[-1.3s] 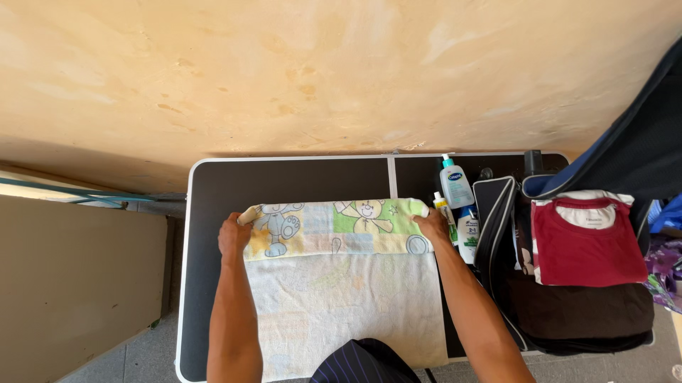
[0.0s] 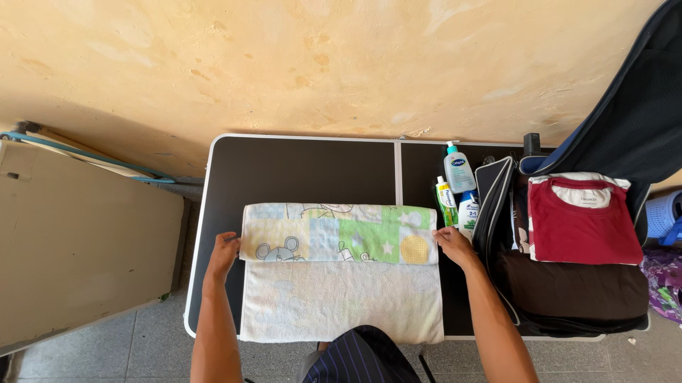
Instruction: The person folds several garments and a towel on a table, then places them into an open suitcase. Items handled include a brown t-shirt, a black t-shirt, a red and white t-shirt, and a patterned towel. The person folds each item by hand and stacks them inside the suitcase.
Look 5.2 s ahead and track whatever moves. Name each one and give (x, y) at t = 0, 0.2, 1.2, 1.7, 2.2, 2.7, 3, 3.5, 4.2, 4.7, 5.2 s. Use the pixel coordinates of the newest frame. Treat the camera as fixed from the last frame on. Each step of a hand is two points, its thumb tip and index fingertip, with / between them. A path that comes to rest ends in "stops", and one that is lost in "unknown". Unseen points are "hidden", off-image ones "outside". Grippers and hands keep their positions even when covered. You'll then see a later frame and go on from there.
pastel cartoon-patterned towel: (341, 271) (342, 273) (340, 260) (342, 281) (344, 289) (337, 234) (337, 217) (339, 255) (336, 260) stops
left hand: (239, 238)/(235, 233) (253, 223)/(239, 225) (251, 202)/(243, 194) (236, 275)/(248, 264) (268, 256)/(256, 259) (252, 204)/(247, 201) (250, 208)/(244, 197) (253, 263)/(235, 260) (326, 288)/(316, 260) (334, 259)/(330, 245) (340, 259)/(340, 246)
right hand: (431, 229)/(439, 233) (418, 225)/(436, 224) (422, 199)/(427, 181) (453, 271)/(438, 265) (417, 251)/(428, 250) (419, 186)/(423, 187) (431, 185)/(428, 184) (421, 247)/(436, 239) (360, 292)/(366, 260) (412, 257)/(446, 254) (412, 252)/(409, 243)

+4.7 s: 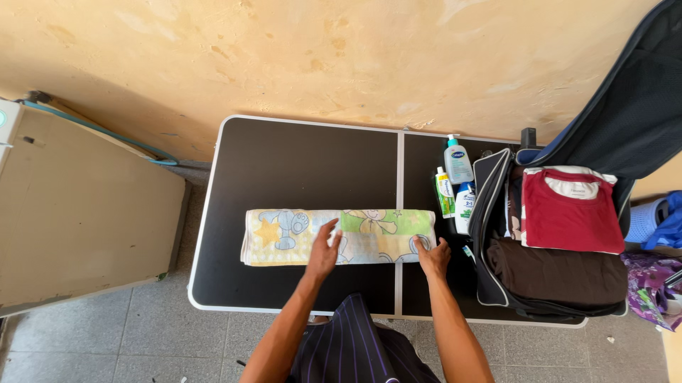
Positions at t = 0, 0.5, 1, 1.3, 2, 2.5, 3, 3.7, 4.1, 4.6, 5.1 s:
pastel cartoon-patterned towel: (340, 236) (337, 236) (323, 240) (319, 240) (280, 234) (282, 237) (289, 240) (347, 241) (365, 240) stops
left hand: (341, 231)/(336, 219) (345, 232)/(345, 222) (338, 225)/(342, 211) (332, 224)/(339, 210) (294, 228)/(292, 220) (250, 224)/(243, 226) (289, 233)/(274, 216) (358, 248)/(343, 227) (326, 231)/(314, 221) (343, 233)/(333, 219) (378, 234)/(373, 219)
right hand: (412, 236)/(444, 236) (413, 229)/(411, 222) (384, 237)/(389, 221) (377, 238)/(382, 220) (273, 257)/(277, 240) (303, 262)/(306, 236) (325, 241)/(343, 237) (380, 242)/(390, 238) (405, 242)/(404, 239) stops

